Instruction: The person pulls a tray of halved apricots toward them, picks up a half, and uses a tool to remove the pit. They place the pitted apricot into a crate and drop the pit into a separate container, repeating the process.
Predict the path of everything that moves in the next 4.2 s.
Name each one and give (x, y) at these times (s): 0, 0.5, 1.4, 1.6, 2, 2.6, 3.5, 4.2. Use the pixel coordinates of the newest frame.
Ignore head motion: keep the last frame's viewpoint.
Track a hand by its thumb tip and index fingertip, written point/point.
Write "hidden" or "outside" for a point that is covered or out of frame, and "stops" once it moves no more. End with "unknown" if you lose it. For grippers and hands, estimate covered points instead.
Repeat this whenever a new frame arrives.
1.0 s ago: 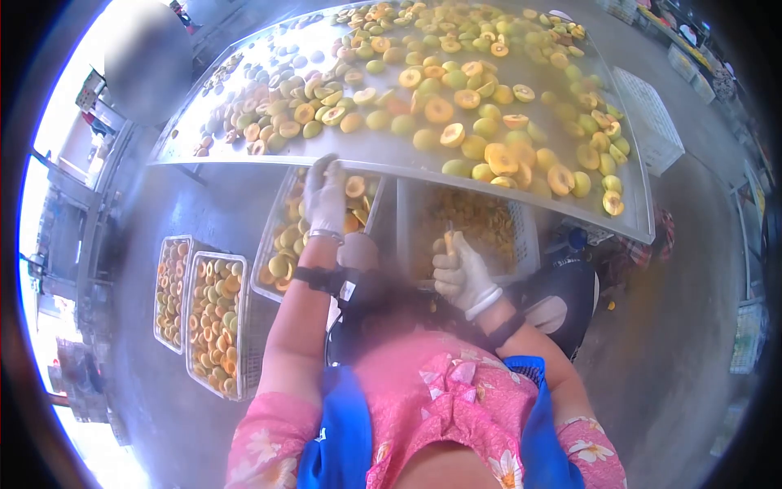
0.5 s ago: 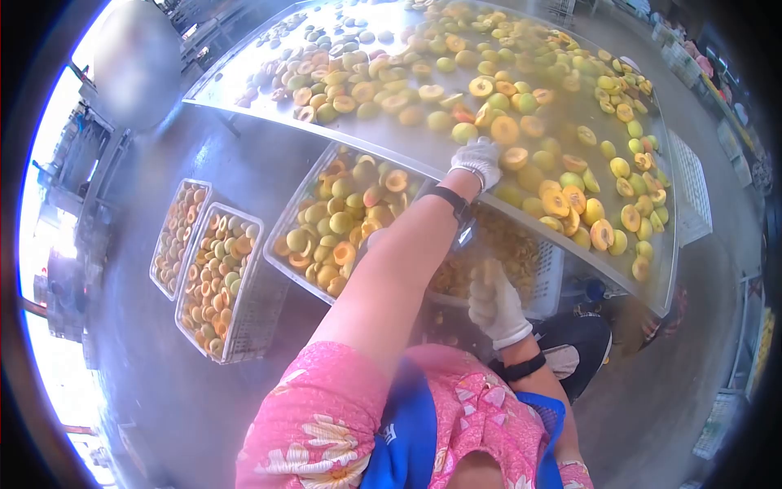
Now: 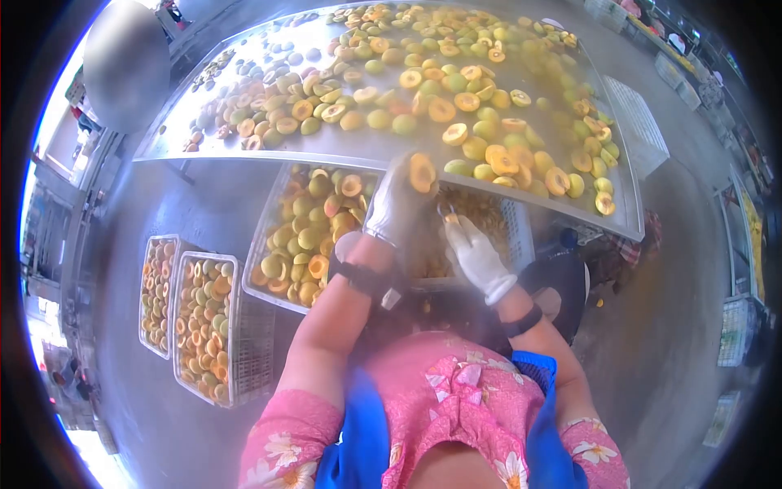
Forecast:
small pitting tool: (448, 216) (429, 223) (432, 251) (432, 251) (427, 248) (469, 228) hidden (440, 228)
yellow apricot half: (420, 172) (419, 207) (433, 241) (432, 241) (388, 208) hidden hidden hidden
orange-fleshed apricot half: (455, 133) (455, 133) (455, 133) (455, 133) (455, 133) (455, 133) (418, 183) (425, 216)
left hand: (417, 166)/(420, 157) (411, 200)/(420, 192) (423, 205)/(439, 236) (422, 206)/(438, 236) (364, 182)/(387, 190) (462, 133)/(446, 120) (404, 169)/(418, 167) (414, 203)/(427, 197)
right hand: (449, 225)/(445, 232) (427, 228)/(431, 224) (428, 254)/(422, 280) (432, 256)/(426, 283) (450, 246)/(438, 273) (474, 227)/(461, 251) (463, 273)/(472, 270) (437, 235)/(441, 229)

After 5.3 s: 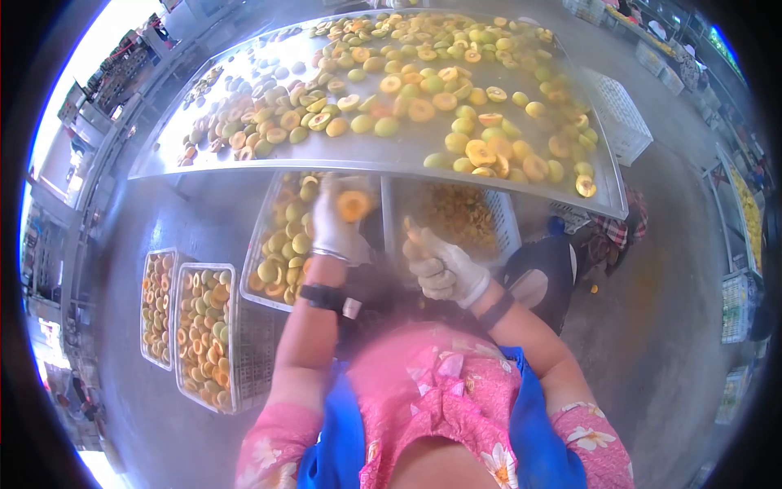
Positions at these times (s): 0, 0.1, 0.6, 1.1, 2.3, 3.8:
small pitting tool: (411, 230) (433, 227) (440, 211) (443, 207) (432, 205) (413, 237)
yellow-green apricot half: (436, 161) (436, 161) (426, 159) (413, 156) hidden (409, 222)
left hand: (327, 178)/(345, 184) (315, 177)/(319, 176) (448, 162)/(438, 148) (402, 146)/(411, 138) (399, 198)/(409, 188) (393, 190)/(420, 212)
right hand: (430, 229)/(416, 254) (442, 223)/(429, 243) (458, 208)/(442, 228) (446, 212)/(437, 226) (417, 219)/(422, 206) (411, 240)/(412, 263)

